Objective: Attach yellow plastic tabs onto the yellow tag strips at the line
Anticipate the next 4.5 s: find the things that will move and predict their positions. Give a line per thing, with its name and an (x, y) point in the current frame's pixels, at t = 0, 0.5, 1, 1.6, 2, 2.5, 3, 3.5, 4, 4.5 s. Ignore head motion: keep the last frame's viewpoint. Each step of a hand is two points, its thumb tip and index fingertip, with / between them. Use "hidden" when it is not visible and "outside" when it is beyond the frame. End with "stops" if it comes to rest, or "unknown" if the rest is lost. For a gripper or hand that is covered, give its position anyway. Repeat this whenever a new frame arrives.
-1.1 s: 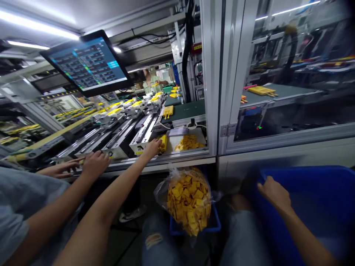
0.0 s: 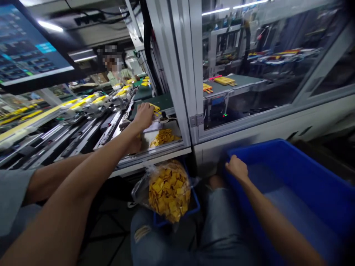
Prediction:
yellow printed casing with two straps: (154, 109) (137, 166) (195, 245) (211, 245) (213, 249) (213, 249) (211, 257) (209, 248) (144, 144) (140, 144)
small yellow plastic tab: hidden hidden hidden (213, 205) (211, 221) (210, 221) (215, 246) hidden hidden hidden
left hand: (158, 115)/(154, 108) (120, 165)/(121, 164) (191, 228)/(193, 221) (207, 216)/(212, 220) (206, 216)/(211, 224) (210, 224)/(214, 224) (209, 249)/(213, 249) (207, 242)/(209, 240) (142, 153)/(142, 149) unknown
right hand: (228, 161)/(232, 160) (195, 172)/(192, 168) (168, 182)/(169, 185) (211, 211)/(215, 208) (212, 224)/(210, 222) (215, 223)/(212, 224) (215, 254)/(224, 255) (214, 202)/(218, 202) (228, 163)/(232, 162) (227, 162)/(230, 163)

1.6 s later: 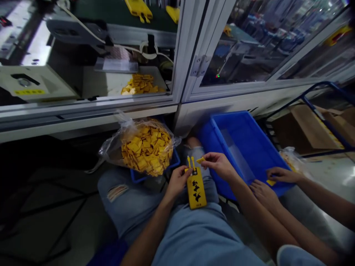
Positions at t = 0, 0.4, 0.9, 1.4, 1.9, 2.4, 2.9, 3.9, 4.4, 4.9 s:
yellow printed casing with two straps: (196, 189) (197, 191) (198, 191) (199, 197) (198, 191) (112, 82) (102, 83) (85, 85) stops
yellow printed casing with two straps: hidden hidden hidden hidden (141, 0) (141, 0) (141, 0) (143, 2) (144, 128) (149, 209)
small yellow plastic tab: (201, 160) (195, 173) (194, 172) (202, 189) hidden hidden hidden hidden hidden hidden
left hand: (194, 169)/(194, 172) (192, 169)/(194, 175) (197, 174)/(197, 174) (197, 192)/(200, 192) (198, 188)/(197, 186) (111, 95)/(110, 88) unknown
right hand: (201, 164)/(201, 161) (196, 175)/(194, 173) (199, 173)/(196, 175) (203, 194)/(209, 192) (203, 156)/(203, 157) (205, 128)/(208, 128) (204, 128)/(205, 129) (205, 126)/(204, 127) (164, 142)/(157, 140) unknown

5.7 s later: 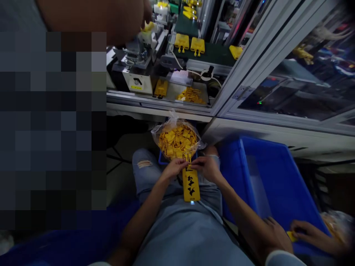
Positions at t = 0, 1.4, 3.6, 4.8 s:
yellow printed casing with two straps: (191, 184) (195, 182) (168, 82) (168, 82)
yellow printed casing with two straps: (197, 45) (197, 45) (198, 39) (207, 176)
small yellow plastic tab: (190, 166) (196, 170) hidden hidden
left hand: (192, 163)/(190, 167) (192, 172)/(194, 170) (203, 50)/(197, 48) (209, 161)/(207, 167)
right hand: (190, 166)/(191, 165) (197, 173)/(202, 173) (181, 135)/(179, 136) (212, 159)/(212, 157)

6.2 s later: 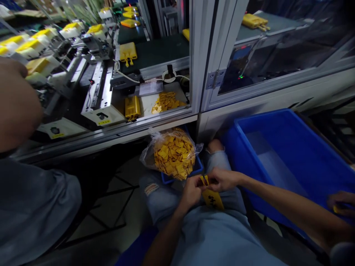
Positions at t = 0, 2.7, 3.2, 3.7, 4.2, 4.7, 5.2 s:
yellow printed casing with two straps: (128, 51) hidden hidden (217, 179) (217, 187) (216, 187) (216, 190)
small yellow plastic tab: hidden hidden (238, 144) (228, 153) (215, 171) (215, 171) (216, 179)

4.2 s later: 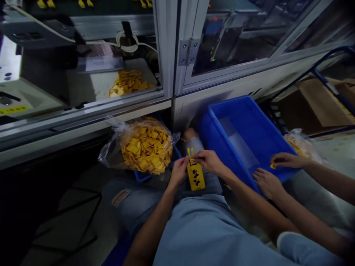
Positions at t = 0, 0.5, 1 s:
small yellow plastic tab: (192, 160) (193, 161) (195, 169)
left hand: (189, 158)/(192, 163) (192, 160)/(194, 163) (195, 172)/(194, 171)
right hand: (194, 161)/(191, 160) (194, 161)/(191, 163) (196, 173)/(201, 173)

